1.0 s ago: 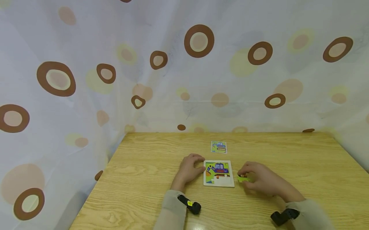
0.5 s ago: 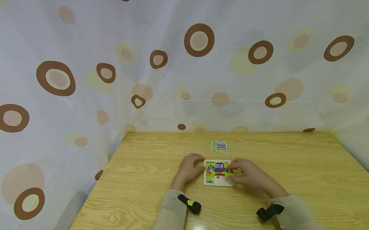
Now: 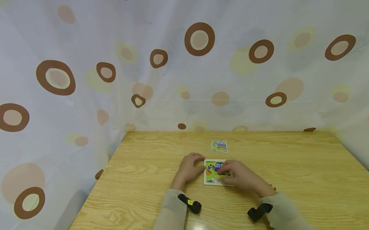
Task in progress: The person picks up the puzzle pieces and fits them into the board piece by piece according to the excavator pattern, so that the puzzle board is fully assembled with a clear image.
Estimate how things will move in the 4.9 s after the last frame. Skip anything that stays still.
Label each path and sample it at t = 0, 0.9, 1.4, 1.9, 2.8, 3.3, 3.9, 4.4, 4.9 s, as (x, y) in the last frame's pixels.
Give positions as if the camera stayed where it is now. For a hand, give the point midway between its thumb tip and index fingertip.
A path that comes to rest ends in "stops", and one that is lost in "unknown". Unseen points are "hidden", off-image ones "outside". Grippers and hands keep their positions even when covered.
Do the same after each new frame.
right hand: (221, 175) (219, 178) (219, 177) (219, 176) (233, 175) (249, 176) (263, 180) (269, 185) (270, 189)

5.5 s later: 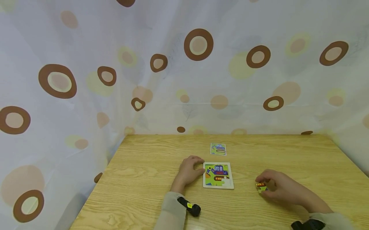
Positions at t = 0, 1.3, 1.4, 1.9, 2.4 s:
green corner puzzle piece with orange track: (261, 187) (231, 178) (229, 178) (226, 180) hidden
right hand: (259, 184) (229, 177) (228, 177) (225, 180) unknown

